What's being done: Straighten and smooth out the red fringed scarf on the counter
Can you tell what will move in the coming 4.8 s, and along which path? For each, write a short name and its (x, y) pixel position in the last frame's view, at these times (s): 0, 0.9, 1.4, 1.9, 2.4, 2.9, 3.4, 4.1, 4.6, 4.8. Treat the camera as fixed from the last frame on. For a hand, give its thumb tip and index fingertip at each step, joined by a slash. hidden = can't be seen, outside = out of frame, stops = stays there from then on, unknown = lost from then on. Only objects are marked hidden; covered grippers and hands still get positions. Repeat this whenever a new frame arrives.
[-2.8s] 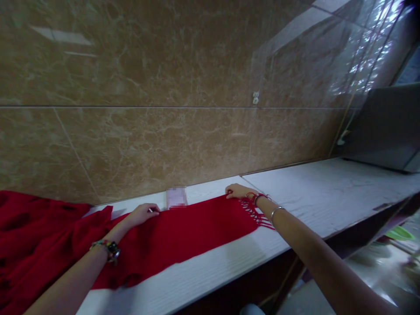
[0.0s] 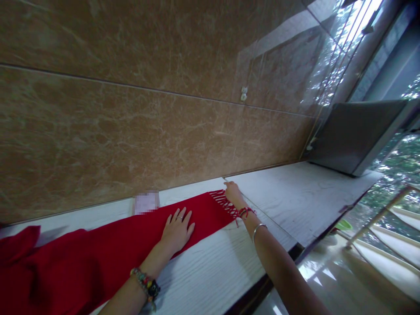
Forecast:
red fringed scarf: (118, 246) (121, 244) (122, 244) (122, 243) (121, 245) (120, 245) (120, 245) (114, 249) (103, 248) (103, 246)
right hand: (228, 190)/(223, 186) (236, 197)/(234, 198) unknown

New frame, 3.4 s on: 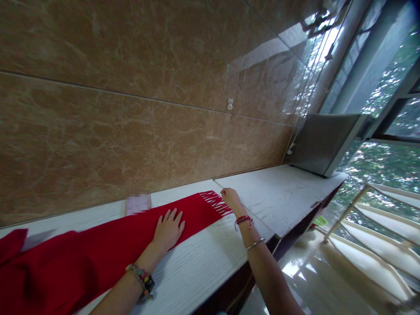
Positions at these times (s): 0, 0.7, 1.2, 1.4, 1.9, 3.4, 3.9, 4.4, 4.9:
red fringed scarf: (113, 245) (107, 249) (97, 246) (98, 244) (102, 239) (91, 248) (87, 254) (81, 258) (89, 251)
left hand: (183, 221)/(182, 212) (176, 233)/(173, 220) (131, 272)/(152, 254) (132, 263)/(147, 255) (136, 261)/(140, 258) (137, 259)/(141, 258) (140, 268)/(138, 245) (140, 268)/(132, 244) (131, 255)/(117, 240)
right hand: (224, 193)/(221, 194) (203, 198)/(202, 190) (171, 231)/(164, 221) (165, 242)/(159, 232) (158, 253)/(156, 250) (158, 256)/(151, 233) (161, 250)/(158, 230) (143, 258)/(141, 234) (163, 234)/(164, 217)

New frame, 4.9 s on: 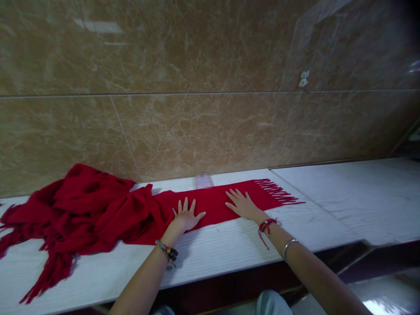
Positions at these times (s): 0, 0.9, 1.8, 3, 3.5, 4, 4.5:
red fringed scarf: (181, 201) (190, 203) (187, 204) (189, 210) (186, 214) (188, 214) (192, 200)
left hand: (205, 211)/(194, 200) (203, 208)/(192, 196) (209, 210)/(200, 197) (173, 205)/(170, 195) (112, 213)/(123, 196) (152, 220)/(160, 196) (195, 217)/(205, 214)
right hand: (225, 203)/(224, 191) (243, 189)/(242, 182) (239, 199)/(238, 188) (220, 215)/(214, 204) (220, 214)/(214, 204) (221, 216)/(215, 205) (223, 230)/(214, 215)

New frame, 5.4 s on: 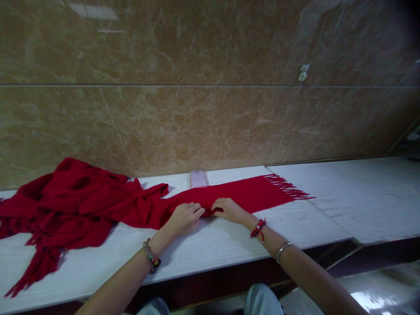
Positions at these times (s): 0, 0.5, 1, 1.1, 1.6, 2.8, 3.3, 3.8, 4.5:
left hand: (197, 216)/(202, 213) (202, 217)/(203, 214) (200, 215)/(204, 214) (201, 216)/(205, 215) (204, 219)/(205, 224) (203, 228)/(208, 230) (208, 219)/(213, 217) (204, 223)/(194, 205) (213, 219)/(200, 200)
right hand: (213, 213)/(211, 213) (217, 212)/(214, 213) (222, 211)/(218, 212) (222, 211)/(217, 212) (226, 222)/(223, 222) (222, 224)/(218, 225) (225, 226)/(215, 227) (225, 219)/(217, 217) (226, 217)/(222, 204)

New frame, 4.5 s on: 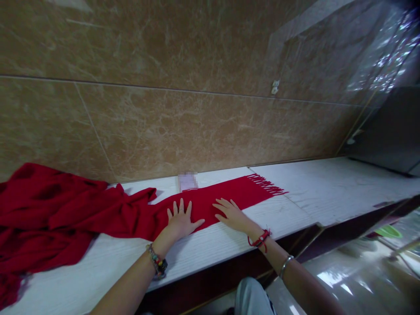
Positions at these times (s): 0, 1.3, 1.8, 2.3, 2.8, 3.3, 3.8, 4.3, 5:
left hand: (204, 220)/(191, 203) (168, 226)/(165, 209) (197, 232)/(203, 220) (182, 222)/(187, 221) (171, 224)/(175, 222) (163, 231)/(167, 226) (162, 237)/(170, 230) (159, 239)/(166, 238) (161, 242)/(169, 237)
right hand: (217, 217)/(212, 205) (197, 220)/(191, 213) (205, 206)/(203, 197) (201, 227)/(195, 219) (201, 218)/(199, 218) (197, 221)/(197, 223) (194, 227)/(191, 225) (192, 224)/(195, 228) (188, 229)/(191, 232)

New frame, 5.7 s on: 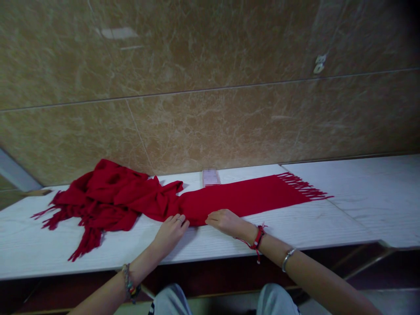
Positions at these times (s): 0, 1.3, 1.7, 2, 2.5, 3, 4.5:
left hand: (181, 227)/(186, 227) (201, 204)/(199, 195) (205, 206)/(200, 195) (209, 210)/(199, 195) (208, 221)/(198, 197) stops
right hand: (210, 225)/(207, 225) (215, 226)/(206, 228) (222, 209)/(222, 196) (217, 212)/(221, 194) (223, 222)/(220, 206) (220, 205)/(222, 190) (235, 202)/(231, 188)

